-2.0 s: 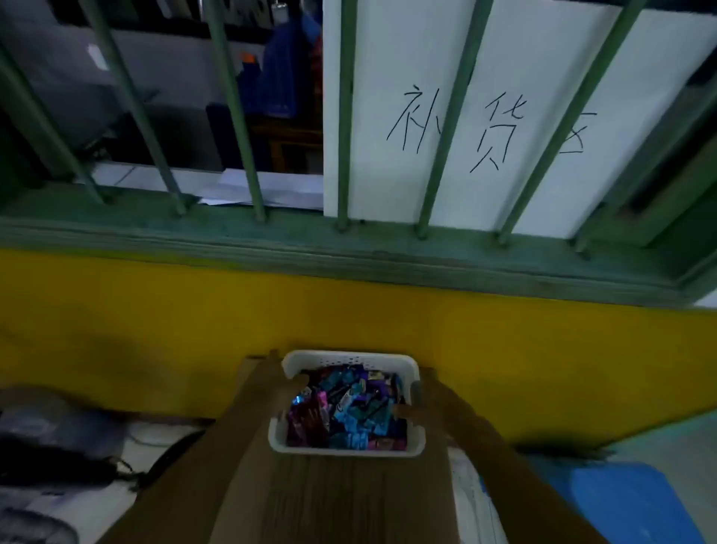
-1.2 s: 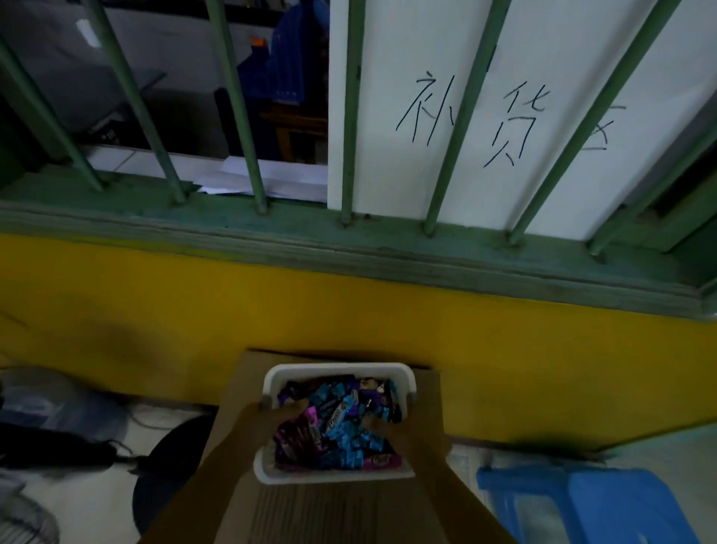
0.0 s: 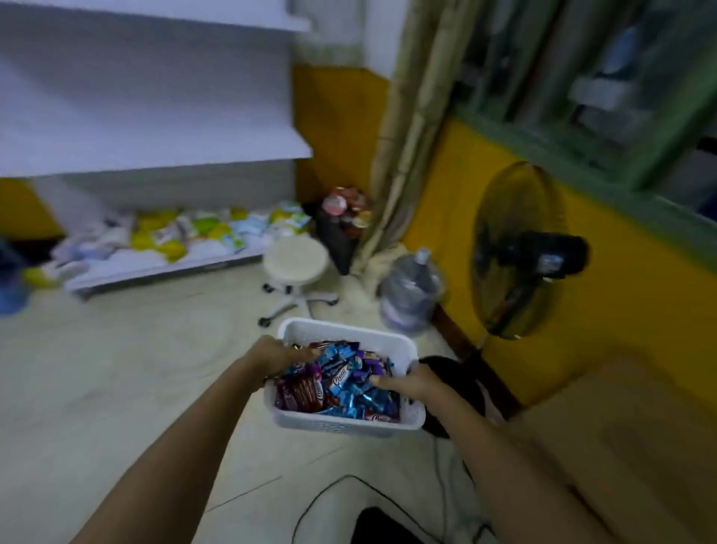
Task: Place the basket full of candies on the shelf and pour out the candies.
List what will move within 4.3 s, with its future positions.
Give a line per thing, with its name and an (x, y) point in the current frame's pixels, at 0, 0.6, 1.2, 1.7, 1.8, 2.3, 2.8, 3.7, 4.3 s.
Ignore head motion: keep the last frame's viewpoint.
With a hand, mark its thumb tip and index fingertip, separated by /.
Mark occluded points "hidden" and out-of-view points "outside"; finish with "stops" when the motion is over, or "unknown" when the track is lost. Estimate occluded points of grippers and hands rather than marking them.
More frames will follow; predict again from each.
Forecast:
white perforated plastic basket: (345, 377) (165, 296) (155, 241) (203, 197) (214, 180) (232, 119) (246, 106) (268, 129) (264, 130)
pile of assorted wrapped candies: (339, 381) (162, 302) (153, 244) (200, 200) (213, 180) (229, 120) (244, 106) (266, 125) (264, 125)
left hand: (321, 355)/(300, 359) (129, 283)/(117, 301) (125, 232)/(116, 241) (184, 184)/(176, 189) (197, 162)/(189, 167) (211, 106)/(203, 108) (226, 100)/(220, 102) (239, 114)/(240, 122) (244, 118)/(239, 121)
right hand: (366, 381)/(390, 378) (185, 281)/(227, 277) (178, 228)/(208, 240) (235, 190)/(241, 212) (247, 171)/(254, 194) (258, 105)/(264, 122) (263, 92)/(275, 105) (283, 119)/(287, 120) (280, 116)/(282, 119)

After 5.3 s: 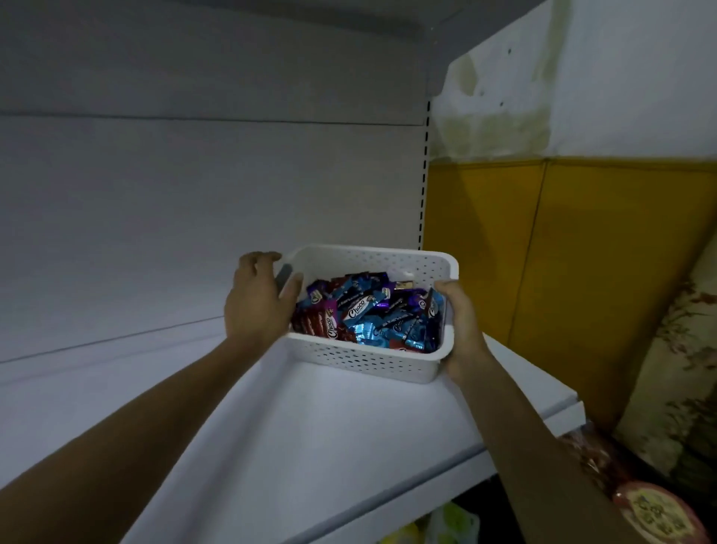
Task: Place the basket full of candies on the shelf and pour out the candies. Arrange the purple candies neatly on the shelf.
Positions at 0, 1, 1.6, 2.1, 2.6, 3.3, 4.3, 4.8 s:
white perforated plastic basket: (370, 313) (319, 315) (282, 305) (223, 324) (230, 325) (213, 316) (389, 287) (412, 302)
pile of assorted wrapped candies: (365, 313) (311, 334) (256, 335) (194, 366) (214, 388) (212, 399) (232, 384) (232, 384)
left hand: (303, 271)/(277, 255) (329, 387)/(285, 307) (333, 407)/(310, 315) (292, 392)/(281, 339) (222, 416)/(247, 366) (245, 437)/(252, 354) (230, 444)/(245, 355) (230, 442)/(246, 355)
right hand: (429, 286)/(409, 288) (325, 322)/(389, 278) (281, 348)/(330, 275) (236, 386)/(250, 306) (230, 379)/(264, 297) (203, 375)/(201, 306) (426, 276)/(477, 288) (471, 290)/(460, 313)

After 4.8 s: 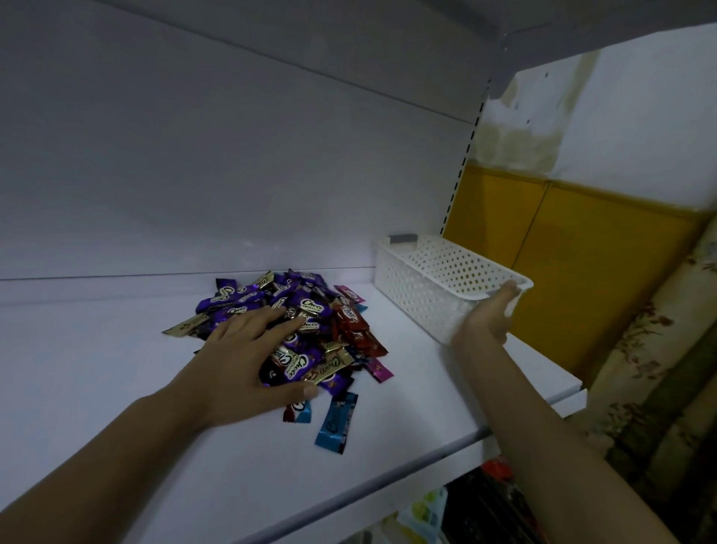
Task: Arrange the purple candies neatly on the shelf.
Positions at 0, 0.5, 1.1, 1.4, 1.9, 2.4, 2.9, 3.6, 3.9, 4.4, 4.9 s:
pile of assorted wrapped candies: (297, 334) (297, 334) (277, 327) (286, 328) (294, 322) (294, 321) (287, 312) stops
handful of mixed wrapped candies: hidden hidden hidden hidden hidden (258, 290) (193, 277) outside outside outside outside
left hand: (309, 387)/(302, 310) (307, 381)/(305, 311) (262, 327)/(243, 300) (275, 320)/(258, 284) (300, 341)/(272, 273) (272, 279)/(281, 253) (214, 265)/(214, 263) outside outside outside outside
right hand: (515, 281)/(488, 302) (453, 326)/(449, 323) (285, 357)/(302, 283) (285, 271)/(282, 276) (320, 278)/(322, 287) (322, 278)/(322, 284) (314, 281)/(311, 291) outside outside outside outside

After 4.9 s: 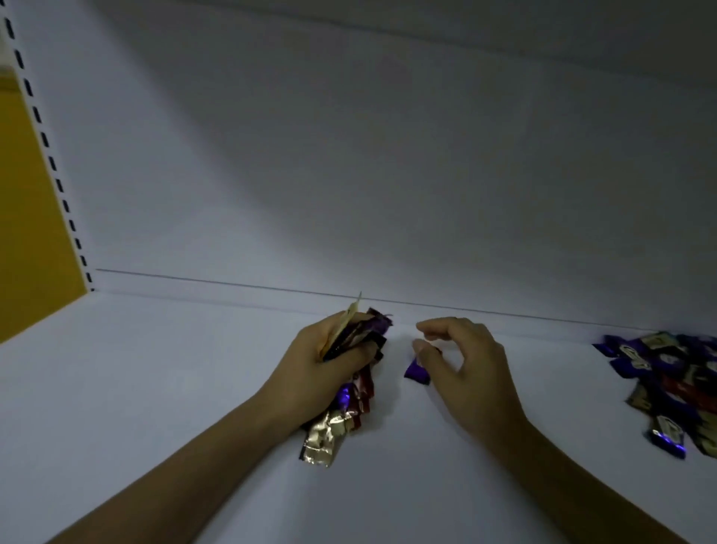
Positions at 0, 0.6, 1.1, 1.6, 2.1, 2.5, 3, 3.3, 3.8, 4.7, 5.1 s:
handful of mixed wrapped candies: (346, 384) (352, 396) (349, 389) (351, 405) (345, 405) (339, 397) (343, 395) (331, 383) (204, 323) (225, 332) (233, 331)
purple wrapped candy: hidden (401, 348) (468, 348) (460, 355) (451, 364) (443, 372) stops
purple wrapped candy: hidden hidden hidden (394, 354) (385, 358) (438, 311) (447, 330) (452, 341) (459, 357) stops
gold wrapped candy: hidden hidden hidden hidden hidden (343, 335) (356, 343) (354, 330) (266, 335) hidden hidden
gold wrapped candy: hidden hidden hidden hidden hidden hidden (318, 441) (315, 435) (283, 420) stops
gold and red wrapped candy: hidden hidden hidden hidden hidden hidden hidden hidden hidden (248, 336) (268, 331)
left hand: (369, 344)/(382, 336) (381, 360)/(405, 315) (373, 353)/(385, 349) (379, 370)/(394, 378) (378, 365)/(400, 372) (357, 354)/(382, 354) (359, 354)/(366, 363) (344, 352)/(354, 344) (198, 293)/(204, 286) (226, 287)/(230, 288) (249, 291)/(252, 285)
right hand: (415, 340)/(413, 327) (395, 349)/(386, 333) (462, 337)/(467, 323) (407, 343)/(400, 359) (409, 371)/(413, 324) (444, 311)/(432, 321) (394, 333)/(387, 328) (373, 318)/(360, 318) (271, 328)/(265, 345) (262, 308)/(258, 338) (279, 312)/(268, 322)

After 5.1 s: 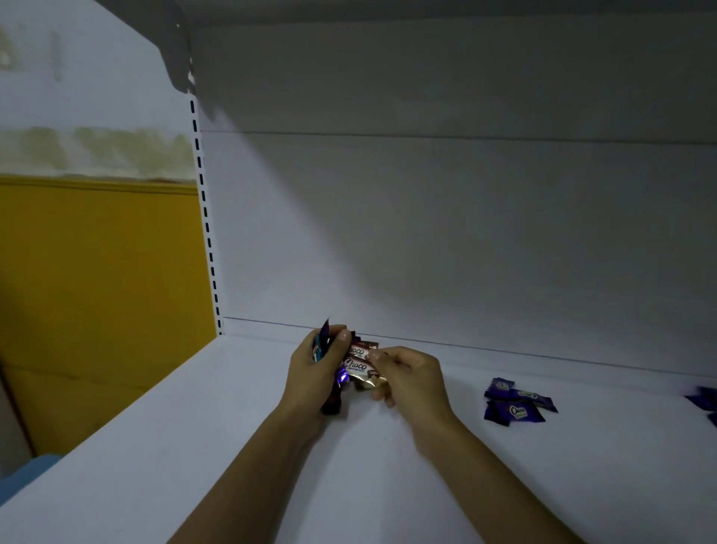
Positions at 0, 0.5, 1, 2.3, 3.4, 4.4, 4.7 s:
handful of mixed wrapped candies: (336, 368) (293, 345) (318, 364) (316, 367) (336, 383) (501, 413) (496, 423)
gold and red wrapped candy: (363, 369) (302, 320) (336, 346) (351, 371) hidden (368, 373) (368, 373)
purple wrapped candy: hidden hidden hidden hidden (350, 368) (542, 398) (537, 406)
left hand: (348, 335)/(349, 331) (307, 326)/(295, 322) (332, 359)/(327, 342) (333, 349)/(324, 326) (362, 380)/(342, 321) (533, 411)/(508, 363) (534, 421)/(509, 368)
right hand: (372, 353)/(365, 361) (418, 340)/(407, 356) (339, 350)/(339, 358) (355, 344)/(353, 361) (362, 356)/(358, 360) (536, 401)/(537, 392) (524, 387)/(526, 405)

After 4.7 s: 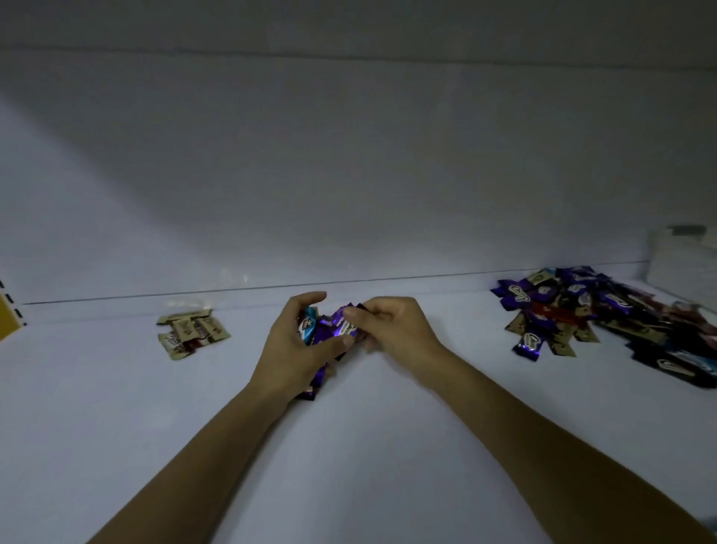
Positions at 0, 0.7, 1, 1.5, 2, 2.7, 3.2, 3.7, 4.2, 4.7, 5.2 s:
handful of mixed wrapped candies: (319, 345) (302, 347) (299, 346) (286, 343) (290, 342) (322, 343) (326, 329) (321, 328) (103, 370) (107, 367) (152, 375)
purple wrapped candy: (348, 322) (373, 305) (376, 327) hidden hidden hidden hidden hidden hidden hidden hidden
purple wrapped candy: hidden (344, 313) (344, 309) (347, 327) (338, 310) hidden hidden hidden (335, 311) stops
purple wrapped candy: hidden hidden hidden hidden (298, 337) (340, 319) (367, 323) (373, 320) (378, 316) (378, 316) hidden
gold and red wrapped candy: hidden hidden hidden hidden hidden hidden (338, 313) (371, 306) (224, 304) (193, 316) (159, 329)
purple wrapped candy: hidden hidden hidden hidden hidden hidden hidden (335, 308) (132, 338) (147, 338) (351, 304)
left hand: (351, 335)/(330, 293) (324, 318)/(314, 298) (322, 316)/(310, 297) (302, 304)/(282, 291) (291, 306)/(289, 295) (336, 317)/(343, 313) (349, 328)/(345, 309) (339, 321)/(340, 316) (133, 343)/(132, 359) (144, 352)/(138, 364) (185, 360)/(183, 368)
right hand: (344, 308)/(346, 324) (376, 286)/(373, 289) (370, 282)/(369, 292) (330, 337)/(331, 299) (326, 322)/(329, 322) (326, 321)/(325, 319) (355, 294)/(358, 305) (368, 294)/(367, 301) (232, 301)/(241, 304) (149, 326)/(158, 346) (341, 302)/(348, 298)

